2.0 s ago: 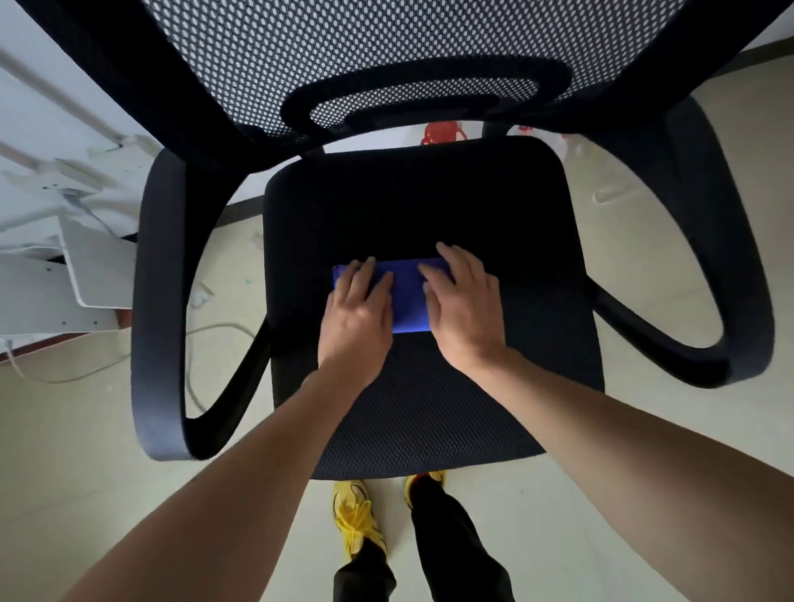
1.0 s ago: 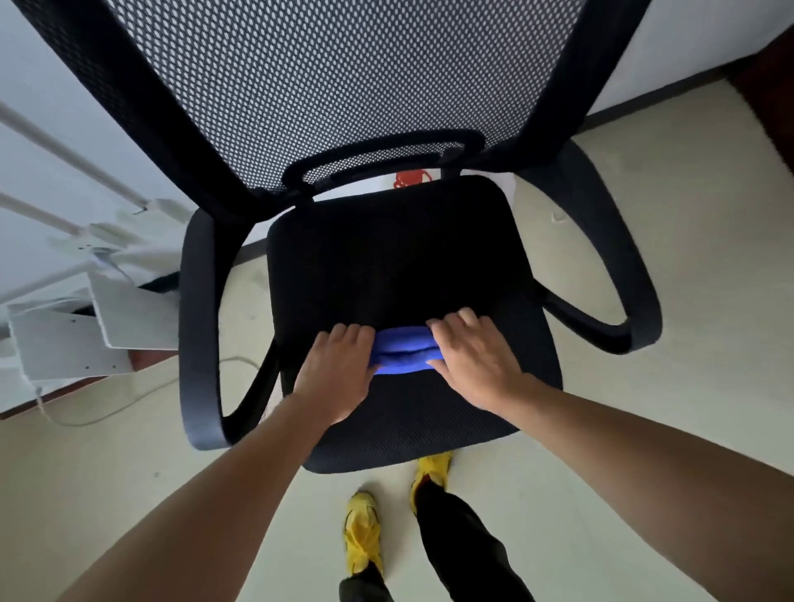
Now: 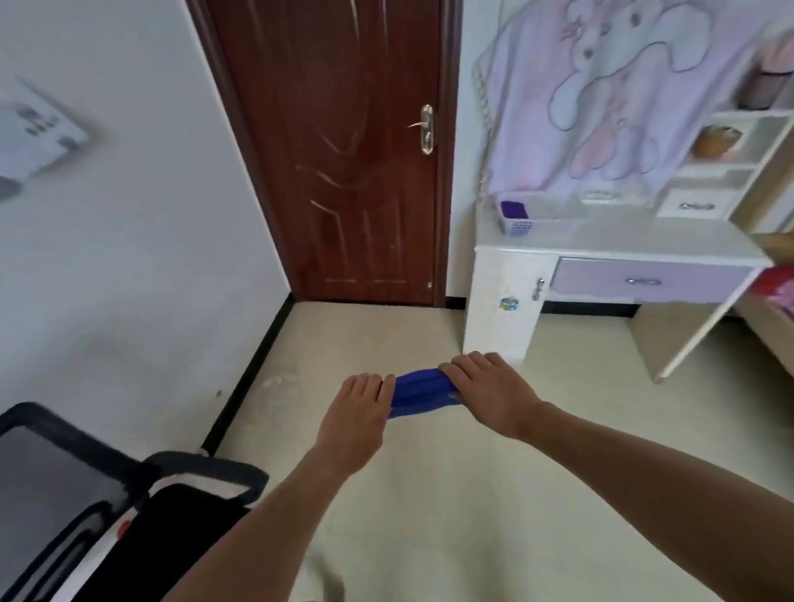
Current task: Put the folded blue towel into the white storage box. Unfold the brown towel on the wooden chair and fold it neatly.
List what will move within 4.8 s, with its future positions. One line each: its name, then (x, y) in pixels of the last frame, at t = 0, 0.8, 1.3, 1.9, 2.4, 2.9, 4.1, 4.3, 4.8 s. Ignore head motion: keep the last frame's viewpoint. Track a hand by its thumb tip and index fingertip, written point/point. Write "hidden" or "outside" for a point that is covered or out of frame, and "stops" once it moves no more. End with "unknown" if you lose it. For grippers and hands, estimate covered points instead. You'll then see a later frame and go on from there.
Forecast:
blue towel: (422, 391) (567, 228) (578, 190) (558, 196) (548, 209) (546, 213) hidden hidden hidden
left hand: (372, 422)/(382, 387) (529, 246)/(541, 225) (563, 189)/(562, 184) (556, 196)/(547, 195) (549, 216)/(538, 215) (542, 217)/(538, 216) (687, 457)/(672, 473) outside outside
right hand: (455, 394)/(447, 373) (593, 230)/(589, 220) (602, 195)/(592, 184) (564, 189)/(552, 188) (547, 204)/(542, 202) (542, 208)/(534, 206) (557, 361)/(551, 379) (578, 493)/(571, 509) outside

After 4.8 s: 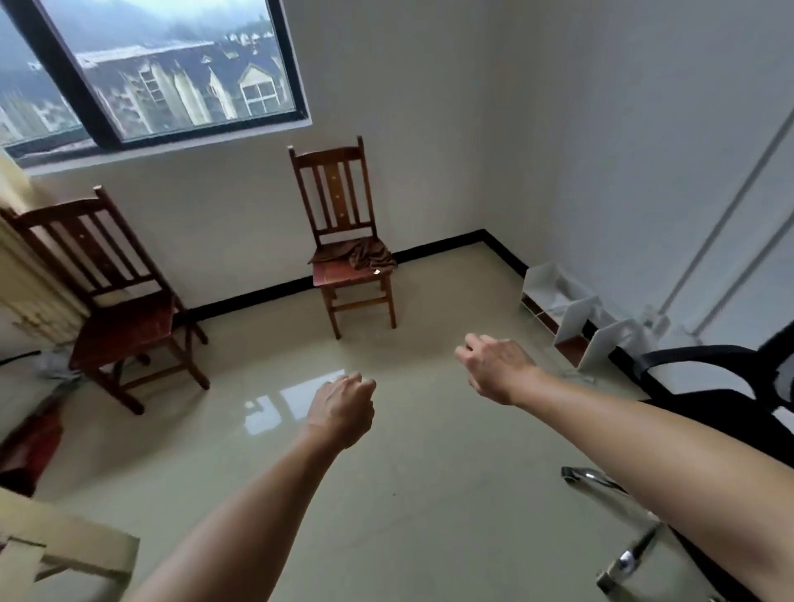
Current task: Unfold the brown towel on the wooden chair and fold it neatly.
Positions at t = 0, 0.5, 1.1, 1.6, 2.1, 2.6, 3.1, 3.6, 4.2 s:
brown towel: (357, 252) (357, 252) (357, 252) (357, 252) (357, 252) (356, 257) (347, 258) (350, 253) (341, 260)
left hand: (367, 396)/(368, 393) (323, 260)/(323, 263) (322, 213)/(321, 216) (312, 218)/(309, 219) (338, 246)/(338, 250) (347, 262)/(343, 265) (329, 265)/(327, 263) (327, 265)/(326, 265) (319, 268)/(324, 272)
right hand: (471, 367)/(468, 359) (396, 246)/(393, 245) (371, 201)/(370, 199) (354, 206)/(355, 206) (361, 235)/(363, 234) (367, 252)/(371, 251) (348, 247)/(358, 250) (368, 235)/(370, 238) (345, 248)/(349, 249)

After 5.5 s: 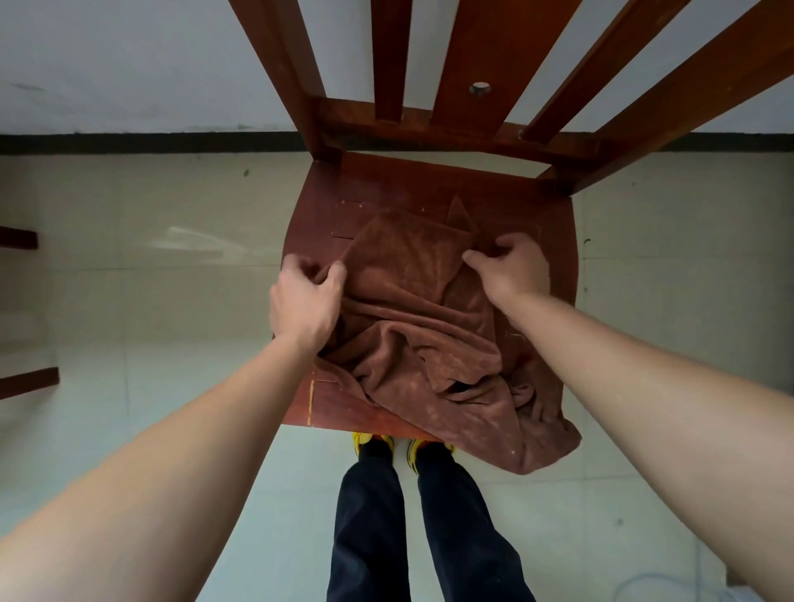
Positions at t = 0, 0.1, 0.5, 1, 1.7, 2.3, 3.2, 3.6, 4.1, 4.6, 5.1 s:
brown towel: (428, 333) (427, 333) (442, 319) (441, 309) (430, 305) (435, 308) (444, 365) (446, 433) (448, 458) (453, 466) (436, 465)
left hand: (339, 262)/(320, 268) (360, 261)/(337, 266) (379, 225)/(370, 214) (327, 203)/(327, 183) (374, 242)/(362, 192) (390, 369)/(371, 380) (372, 362)/(379, 357) (393, 529)/(392, 473) (377, 505)/(392, 447) (327, 506)/(373, 431) (359, 546)/(386, 481)
right hand: (468, 247)/(494, 239) (455, 253)/(467, 248) (544, 231)/(550, 236) (556, 217)/(561, 223) (498, 227)/(495, 184) (524, 405)/(530, 381) (556, 471)/(520, 458) (594, 501)/(518, 475) (669, 516)/(587, 485) (694, 499)/(660, 508) (660, 483)/(620, 496)

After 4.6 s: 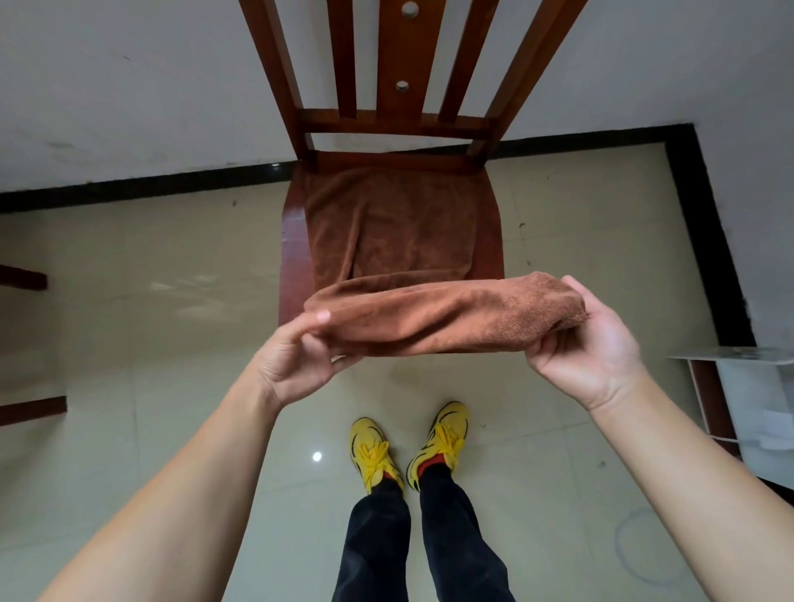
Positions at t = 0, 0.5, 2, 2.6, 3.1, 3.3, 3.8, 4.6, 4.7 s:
brown towel: (416, 285) (407, 295) (417, 388) (400, 465) (376, 506) (370, 506) (373, 452) (390, 280) (388, 277)
left hand: (340, 319)/(364, 303) (364, 344)/(379, 342) (299, 487)/(310, 490) outside outside outside (167, 589)/(175, 556) (262, 205)/(265, 213) (275, 191)/(278, 198)
right hand: (558, 277)/(535, 277) (543, 282)/(520, 291) (565, 508)/(555, 508) outside outside outside (564, 566)/(560, 525) (513, 232)/(517, 235) (503, 219)/(504, 224)

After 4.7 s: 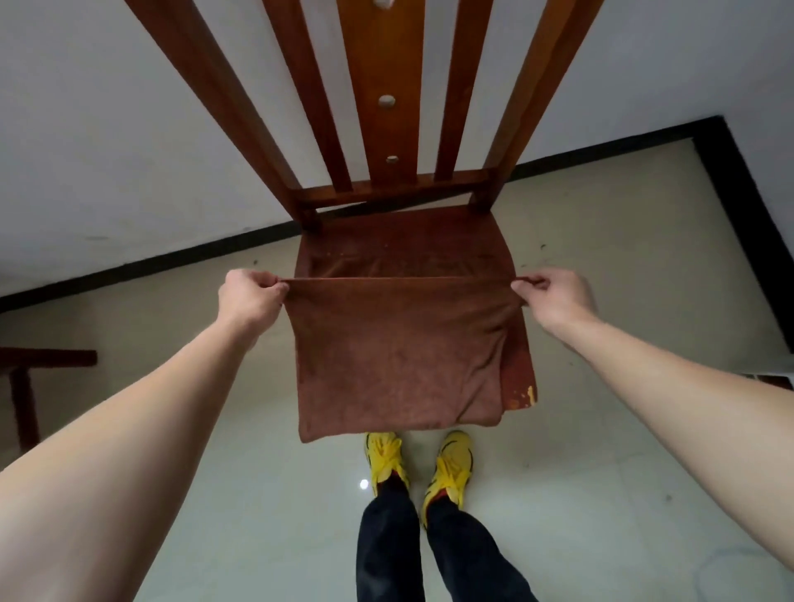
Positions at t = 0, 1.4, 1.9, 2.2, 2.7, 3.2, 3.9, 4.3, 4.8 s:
brown towel: (401, 348) (406, 340) (405, 334) (404, 332) (409, 338) (410, 345) (410, 334) stops
left hand: (283, 281)/(286, 286) (330, 259)/(334, 252) (319, 239)/(313, 239) (321, 325)/(304, 328) (327, 408)/(313, 418) (317, 444)/(308, 444) (359, 358)/(349, 328) (358, 355)/(347, 326) (377, 337)/(382, 303)
right hand: (512, 279)/(514, 283) (478, 256)/(484, 250) (484, 241)/(495, 239) (491, 336)/(500, 340) (492, 397)/(508, 421) (527, 420)/(525, 406) (491, 328)/(500, 300) (429, 275)/(440, 244) (427, 293)/(437, 262)

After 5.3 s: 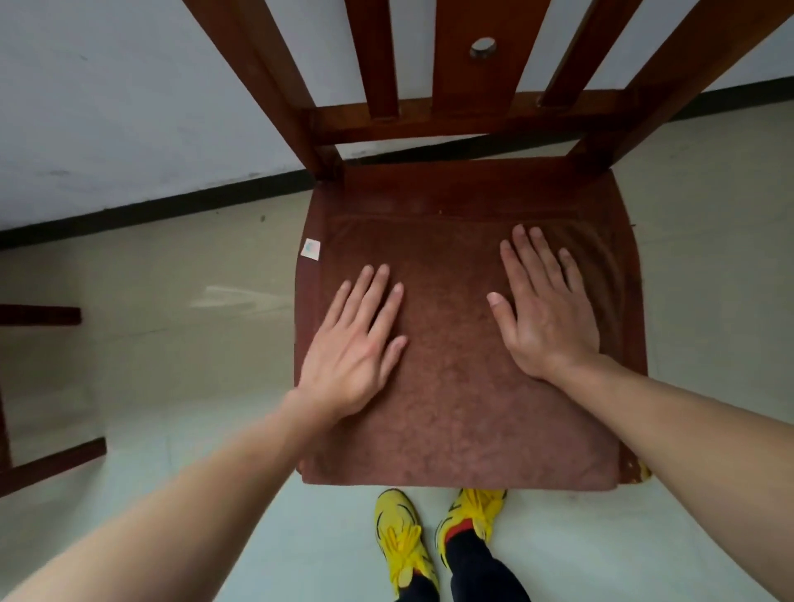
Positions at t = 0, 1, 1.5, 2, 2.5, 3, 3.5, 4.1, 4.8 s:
brown towel: (462, 351) (462, 351) (452, 347) (463, 425) (466, 379) (465, 325) (474, 312) stops
left hand: (399, 331)/(391, 281) (328, 488)/(267, 466) (337, 489)/(331, 475) (276, 534)/(261, 529) (271, 340)/(273, 344) (326, 247)/(332, 243) (317, 238)/(329, 233) (400, 268)/(393, 232) (420, 334)/(404, 282)
right hand: (496, 289)/(513, 241) (599, 461)/(605, 460) (556, 488)/(569, 472) (654, 576)/(683, 569) (687, 366)/(685, 375) (626, 284)/(622, 282) (641, 249)/(636, 247) (552, 280)/(572, 233) (538, 345)/(560, 294)

